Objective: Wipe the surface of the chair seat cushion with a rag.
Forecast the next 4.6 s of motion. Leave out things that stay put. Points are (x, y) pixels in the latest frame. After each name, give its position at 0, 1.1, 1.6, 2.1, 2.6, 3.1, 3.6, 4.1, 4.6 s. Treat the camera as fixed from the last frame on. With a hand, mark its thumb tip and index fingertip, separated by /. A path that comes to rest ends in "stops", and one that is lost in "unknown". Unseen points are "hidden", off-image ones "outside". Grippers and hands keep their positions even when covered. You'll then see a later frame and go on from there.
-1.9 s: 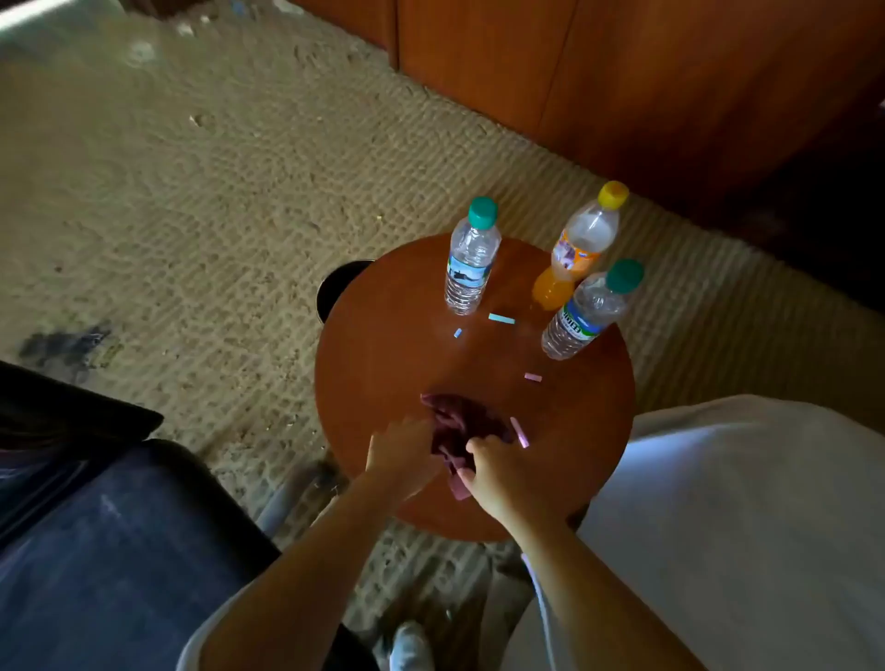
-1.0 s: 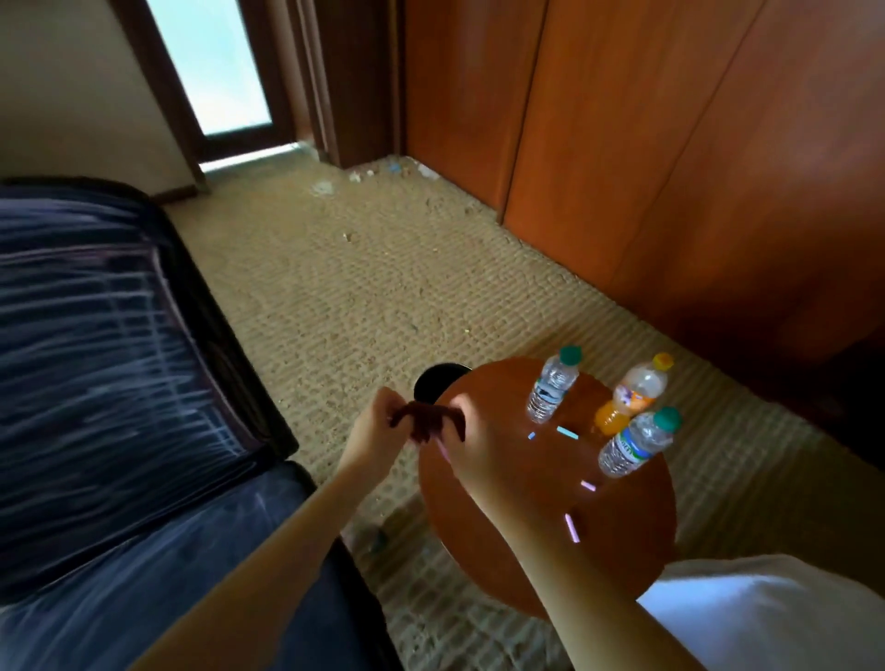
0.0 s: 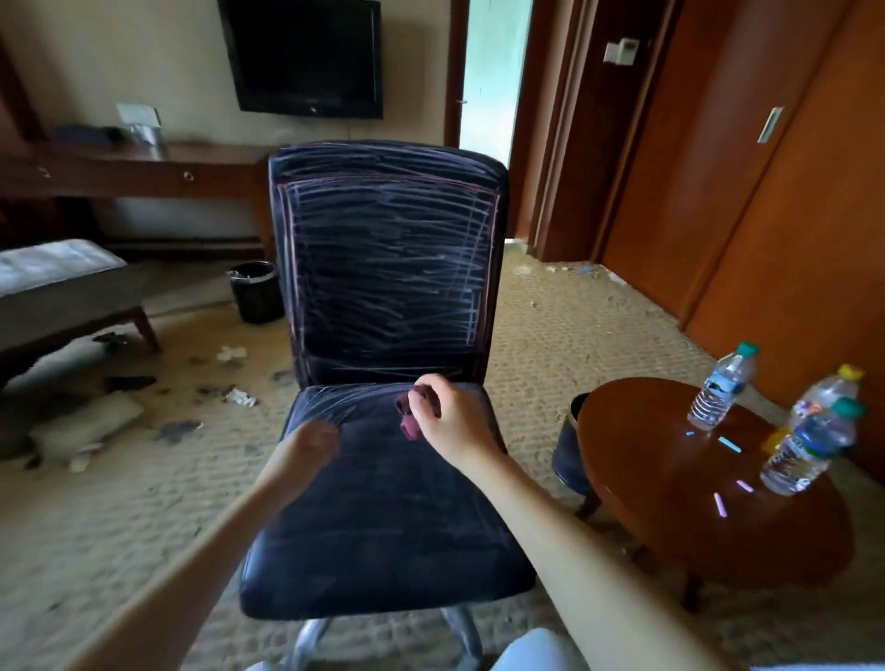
maroon rag: (413, 411) (363, 505) (466, 541) (544, 569) (519, 581) (525, 555) (525, 565) (501, 546) (499, 512)
left hand: (337, 435)/(343, 427) (361, 497)/(357, 486) (438, 525)/(438, 530) (473, 556)/(470, 523) (493, 551)/(486, 514) (486, 559)/(481, 523) (480, 560)/(478, 529) (474, 569)/(473, 533) (463, 554)/(470, 535)
right hand: (416, 391)/(415, 391) (382, 473)/(392, 473) (475, 497)/(488, 496) (542, 530)/(544, 525) (522, 552)/(520, 558) (524, 515)/(526, 522) (527, 522)/(525, 521) (507, 553)/(500, 551) (507, 510)/(503, 507)

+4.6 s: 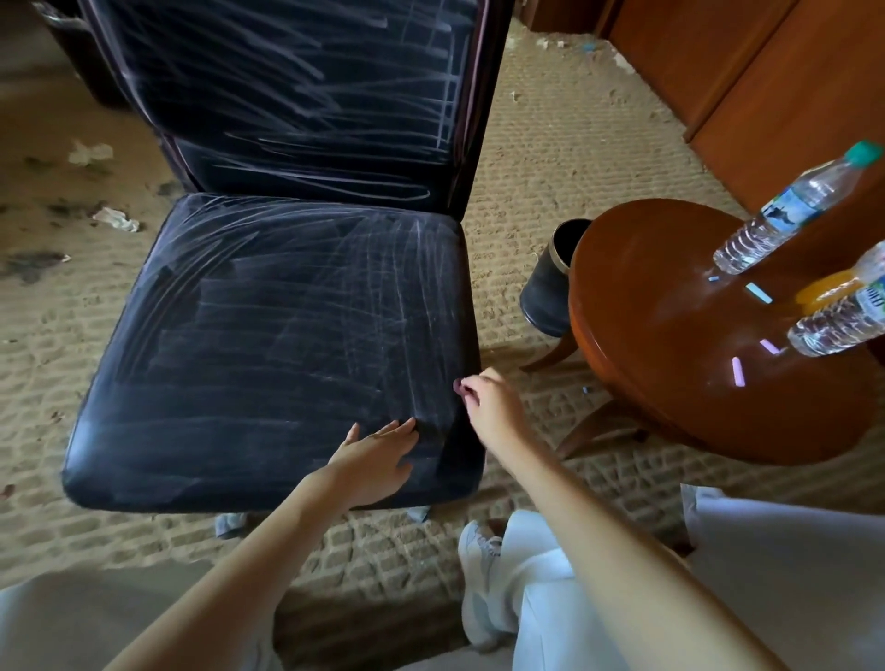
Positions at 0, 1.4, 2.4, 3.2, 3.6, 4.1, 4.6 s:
maroon rag: (460, 389) (437, 453) (293, 555) (263, 548) (407, 495) (333, 521) (377, 452)
black swivel office chair: (304, 277) (304, 277) (304, 277) (304, 277) (291, 274) (273, 274) (276, 280)
left hand: (410, 453)/(420, 422) (312, 461)/(321, 425) (228, 480)/(227, 493) (221, 490)/(223, 502) (96, 504)/(94, 475) (120, 526)/(112, 509) (135, 555)/(137, 489)
right hand: (472, 387)/(466, 382) (461, 416)/(452, 402) (305, 540)/(306, 530) (295, 523)/(291, 506) (413, 450)/(417, 437) (374, 476)/(372, 464) (365, 458)/(366, 449)

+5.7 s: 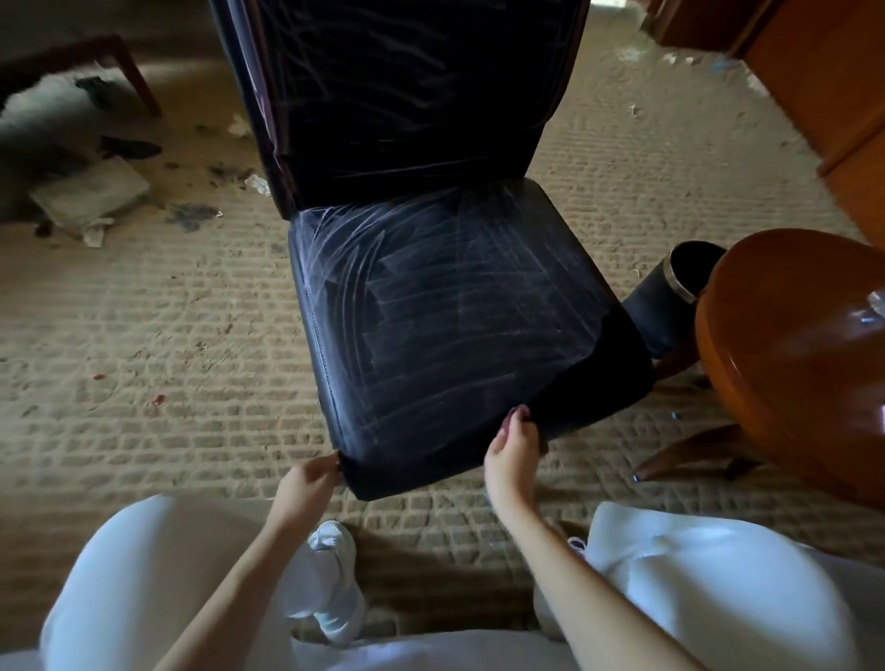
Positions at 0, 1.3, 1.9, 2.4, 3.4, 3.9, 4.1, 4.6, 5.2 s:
maroon rag: (520, 416) (445, 438) (487, 446) (469, 434) (522, 416) (445, 424) (455, 461) (497, 383) (445, 428)
black swivel office chair: (436, 263) (423, 266) (420, 265) (418, 262) (411, 267) (405, 271) (405, 271) (407, 273) (399, 274)
left hand: (333, 472)/(356, 455) (346, 470)/(364, 471) (336, 463)/(355, 469) (334, 481)/(354, 466) (353, 467)/(371, 460) (373, 464)/(391, 450) (376, 464)/(390, 449) (372, 458)/(385, 445) (396, 457)/(409, 450)
right hand: (507, 431)/(519, 410) (437, 465)/(434, 454) (522, 433)/(516, 408) (461, 456)/(467, 422) (527, 385)/(530, 379) (459, 447)/(446, 424) (404, 493)/(402, 490) (490, 373)/(500, 379) (435, 436)/(450, 438)

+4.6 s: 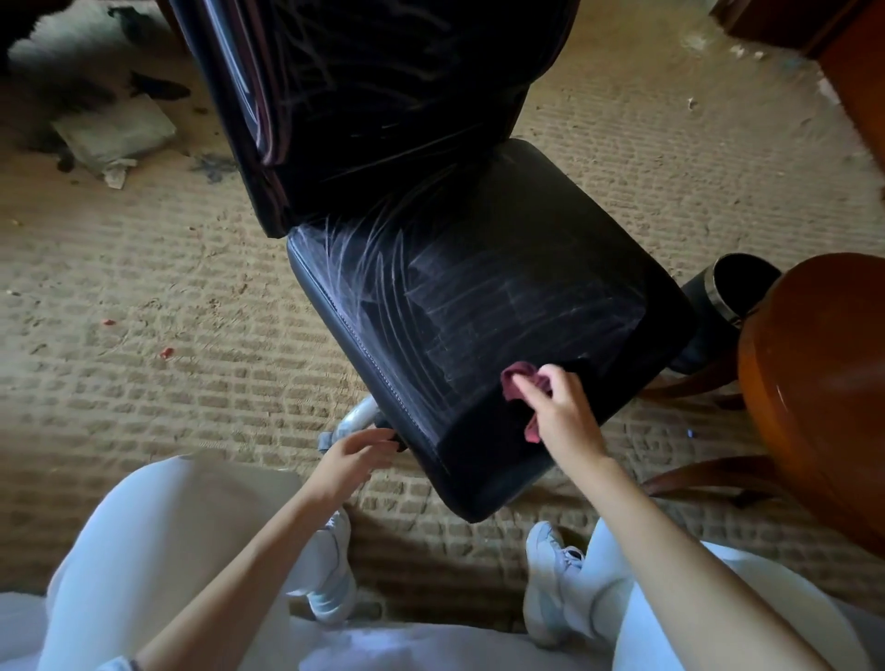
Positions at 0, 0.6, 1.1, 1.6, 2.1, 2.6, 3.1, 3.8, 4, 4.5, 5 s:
maroon rag: (523, 387) (462, 429) (460, 451) (566, 341) (470, 448) (576, 318) (475, 415) (460, 358) (459, 404) (540, 314) (403, 402)
left hand: (380, 449)/(395, 437) (406, 452)/(421, 446) (403, 445)/(418, 431) (420, 435)/(431, 425) (402, 425)/(412, 410) (399, 409)/(378, 376) (406, 397)/(369, 358) (406, 401)/(368, 357) (396, 402)/(363, 358) (398, 402)/(369, 356) (394, 389)/(361, 352)
right hand: (517, 376)/(526, 383) (451, 437)/(466, 440) (478, 446)/(462, 447) (560, 335)/(564, 324) (479, 454)/(468, 457) (592, 333)/(580, 315) (433, 455)/(433, 459) (472, 385)/(458, 364) (430, 448)/(413, 439) (554, 311)/(554, 297) (413, 403)/(399, 396)

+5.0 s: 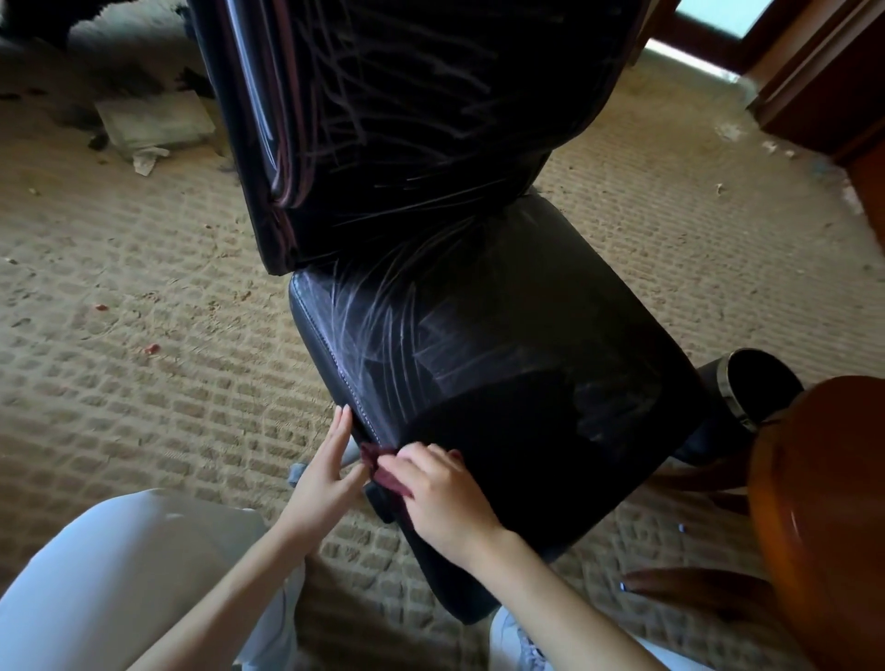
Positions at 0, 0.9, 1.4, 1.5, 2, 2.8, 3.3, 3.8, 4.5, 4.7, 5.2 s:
maroon rag: (386, 470) (428, 415) (446, 398) (504, 371) (348, 426) (342, 410) (479, 338) (344, 392) (325, 360) (335, 378) (367, 320)
left hand: (378, 453)/(350, 401) (376, 455)/(351, 402) (361, 460)/(351, 402) (356, 463)/(352, 402) (340, 476)/(364, 417) (339, 473)/(369, 419) (335, 468)/(353, 407) (331, 432)/(342, 382) (318, 400)/(337, 372) (318, 406)/(337, 378) (329, 393)/(353, 353)
right hand: (396, 475)/(383, 461) (434, 452)/(435, 416) (470, 420)/(455, 404) (532, 396)/(518, 377) (377, 451)/(361, 428) (368, 432)/(352, 415) (497, 372)/(492, 346) (382, 404)/(362, 372) (355, 377)/(346, 355) (366, 386)/(352, 359) (388, 340)/(383, 320)

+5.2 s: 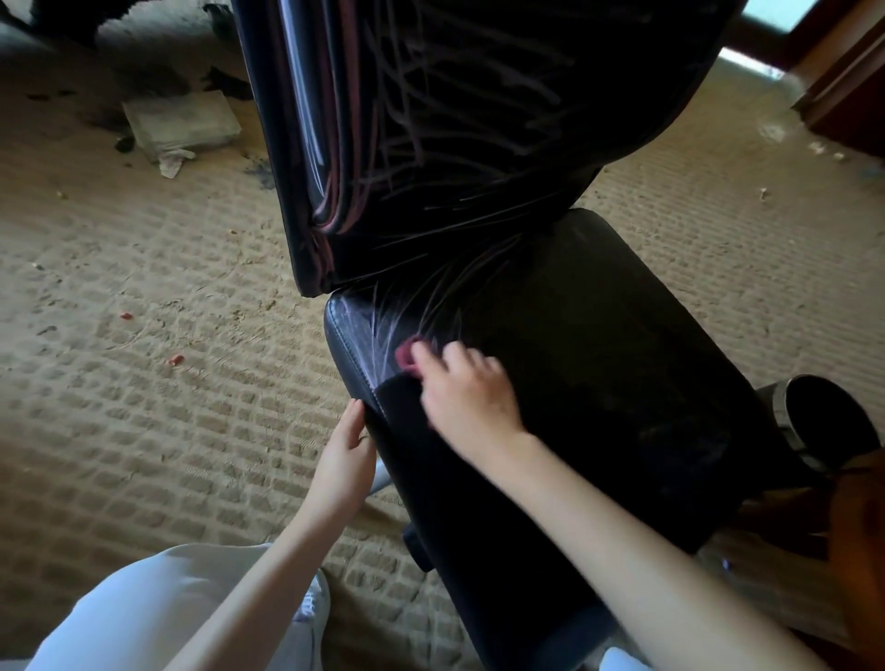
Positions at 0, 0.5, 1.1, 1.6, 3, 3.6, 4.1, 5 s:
maroon rag: (412, 356) (507, 350) (376, 394) (441, 324) (460, 301) (355, 296) (374, 265) (375, 252)
black swivel office chair: (498, 332) (498, 332) (496, 330) (497, 328) (502, 322) (509, 314) (513, 314) (521, 307)
left hand: (370, 437)/(398, 393) (369, 438)/(379, 389) (367, 443)/(371, 390) (359, 433)/(363, 390) (365, 408)/(368, 373) (343, 378)/(353, 341) (350, 382)/(354, 339) (357, 384)/(360, 339)
right hand: (436, 380)/(428, 354) (518, 358)/(510, 314) (408, 400)/(379, 375) (455, 351)/(440, 315) (472, 324)/(468, 282) (381, 310)/(374, 277) (397, 283)/(376, 241) (397, 255)/(374, 223)

